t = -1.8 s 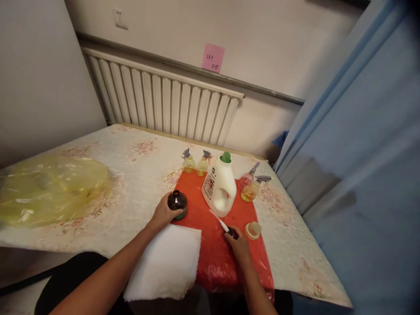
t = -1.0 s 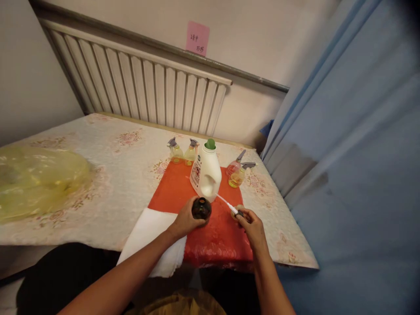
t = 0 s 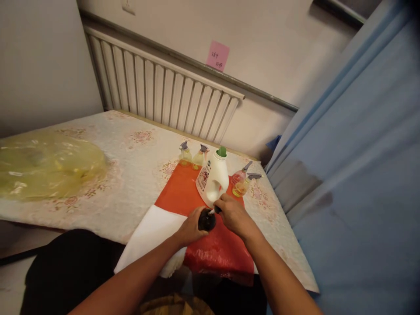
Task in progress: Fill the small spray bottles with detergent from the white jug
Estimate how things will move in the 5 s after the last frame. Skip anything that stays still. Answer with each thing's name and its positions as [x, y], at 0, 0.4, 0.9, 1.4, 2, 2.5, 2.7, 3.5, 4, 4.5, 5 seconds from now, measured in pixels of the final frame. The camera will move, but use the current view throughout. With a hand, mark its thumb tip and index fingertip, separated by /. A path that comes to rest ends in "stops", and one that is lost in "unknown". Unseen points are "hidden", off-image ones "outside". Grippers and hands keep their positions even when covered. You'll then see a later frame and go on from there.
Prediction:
dark green round bottle: [207, 221] [205, 221] [206, 221] [205, 221] [206, 219] [202, 223] [201, 221] [236, 203] [239, 198] stops
black pump head with white tube: [217, 208] [211, 212] [213, 213] [212, 213] [210, 212] [210, 212] [210, 211] [252, 193] [250, 188] stops
white cloth: [154, 240] [154, 240] [154, 240] [154, 240] [154, 240] [154, 240] [154, 240] [154, 240] [154, 240] [162, 242] [161, 249]
left hand: [207, 232]/[207, 209] [207, 232]/[207, 208] [206, 232]/[206, 209] [206, 233]/[206, 209] [205, 233]/[207, 209] [180, 220]/[184, 219] [180, 220]/[183, 219] [180, 220]/[183, 218] [180, 219]/[184, 217] [169, 217]/[177, 212] [157, 233]/[161, 235]
right hand: [222, 210]/[215, 211] [212, 216]/[205, 203] [212, 218]/[209, 208] [207, 216]/[211, 210] [205, 223]/[209, 207] [203, 220]/[205, 212] [205, 216]/[205, 211] [245, 194]/[243, 196] [245, 190]/[245, 192] [252, 206]/[254, 201] [197, 254]/[200, 232]

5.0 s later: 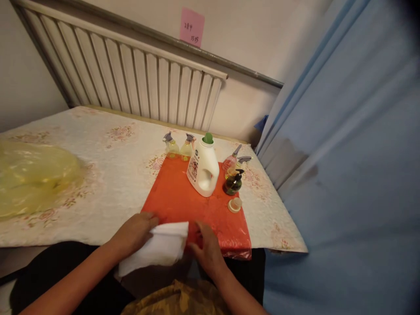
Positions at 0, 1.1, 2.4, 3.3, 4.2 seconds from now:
white cloth: [157, 246] [206, 247] [209, 228] [208, 229] [212, 259]
left hand: [150, 231]/[155, 233] [207, 219]/[204, 218] [207, 221]/[211, 209] [200, 202]/[202, 203] [190, 272]/[194, 272]
right hand: [194, 243]/[194, 223] [231, 227]/[229, 220] [213, 222]/[211, 208] [213, 222]/[212, 209] [226, 256]/[220, 248]

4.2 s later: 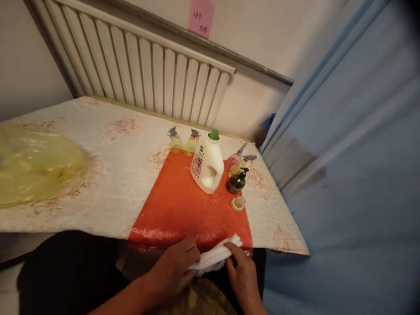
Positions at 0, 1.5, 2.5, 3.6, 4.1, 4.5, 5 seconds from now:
white cloth: [214, 256] [148, 236] [148, 229] [141, 223] stops
clear yellow spray bottle: [176, 144] [176, 144] [176, 144] [176, 144] [173, 148] [166, 139] [167, 182]
grey trigger spray head: [172, 132] [172, 132] [172, 132] [172, 132] [171, 134] [167, 127] [163, 166]
left hand: [192, 268]/[196, 268] [146, 204]/[152, 197] [161, 193]/[167, 191] [159, 197]/[162, 198] [159, 198]/[161, 199] [157, 196]/[162, 196] [162, 188]/[153, 174]
right hand: [229, 255]/[222, 246] [178, 209]/[177, 202] [165, 225]/[159, 207] [174, 141]/[178, 135] [171, 136]/[174, 134] [166, 130]/[169, 131] [166, 171]/[167, 172]

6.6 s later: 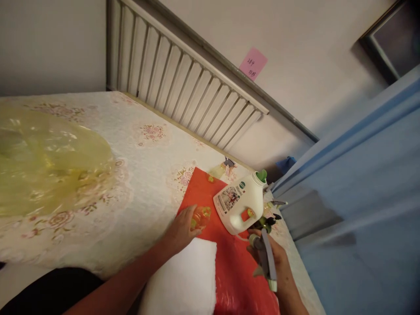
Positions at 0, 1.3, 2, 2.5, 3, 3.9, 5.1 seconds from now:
grey trigger spray head: [264, 255] [285, 251] [236, 267] [228, 262] stops
white detergent jug with green spout: [241, 204] [241, 204] [241, 204] [241, 204] [237, 198] [263, 233] [265, 263]
right hand: [250, 244]/[251, 233] [264, 241]/[266, 231] [246, 262]/[233, 247] [252, 224]/[255, 216] [244, 201]/[246, 206] [280, 224]/[284, 232] [271, 243]/[260, 223]

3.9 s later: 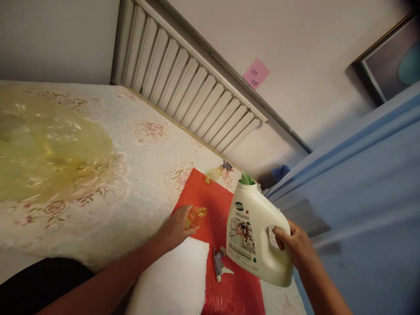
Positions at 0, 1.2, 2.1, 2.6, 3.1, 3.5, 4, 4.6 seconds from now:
white detergent jug with green spout: [257, 234] [256, 263] [254, 256] [255, 255] stops
right hand: [272, 228]/[276, 235] [263, 244]/[254, 225] [257, 237]/[249, 220] [258, 235]/[250, 219] [258, 234]/[250, 218] [258, 233]/[249, 217] stops

